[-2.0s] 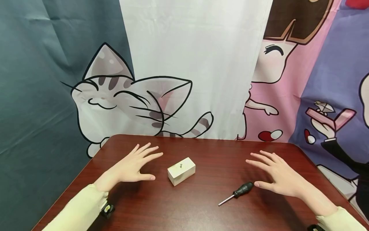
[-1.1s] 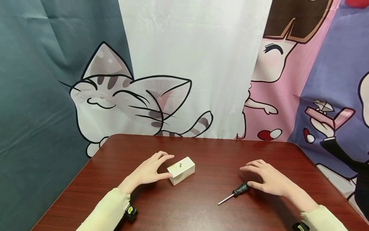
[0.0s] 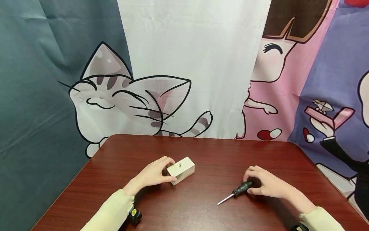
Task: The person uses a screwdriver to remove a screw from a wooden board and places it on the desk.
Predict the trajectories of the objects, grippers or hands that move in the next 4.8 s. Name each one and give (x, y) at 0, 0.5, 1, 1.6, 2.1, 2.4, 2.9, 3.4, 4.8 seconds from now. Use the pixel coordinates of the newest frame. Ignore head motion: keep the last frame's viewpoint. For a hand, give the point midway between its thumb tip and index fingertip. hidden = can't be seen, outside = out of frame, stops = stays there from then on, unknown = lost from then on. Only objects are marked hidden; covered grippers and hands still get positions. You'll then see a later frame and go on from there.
light wooden block: (181, 171) (183, 172) (189, 174) (193, 175) (198, 179) (201, 181) (206, 185) stops
black-handled screwdriver: (236, 192) (234, 184) (233, 177) (235, 160) (226, 158) (220, 158) (216, 159) (215, 160) (212, 160)
small metal screw: (180, 165) (183, 166) (189, 169) (192, 170) (197, 174) (200, 175) (205, 179) stops
left hand: (175, 174) (177, 174) (183, 175) (184, 176) (189, 178) (191, 180) (195, 183) stops
right hand: (247, 189) (243, 178) (239, 169) (241, 151) (231, 145) (226, 145) (222, 147) (219, 147) (211, 146)

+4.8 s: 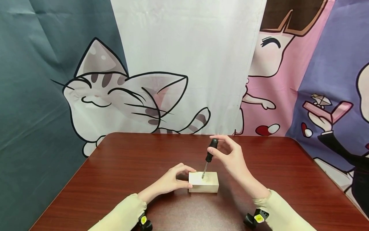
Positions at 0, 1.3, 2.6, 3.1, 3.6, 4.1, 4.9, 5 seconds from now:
right hand: (209, 144) (208, 143) (211, 142) (212, 140) (214, 144) (218, 142) (214, 141) (214, 140)

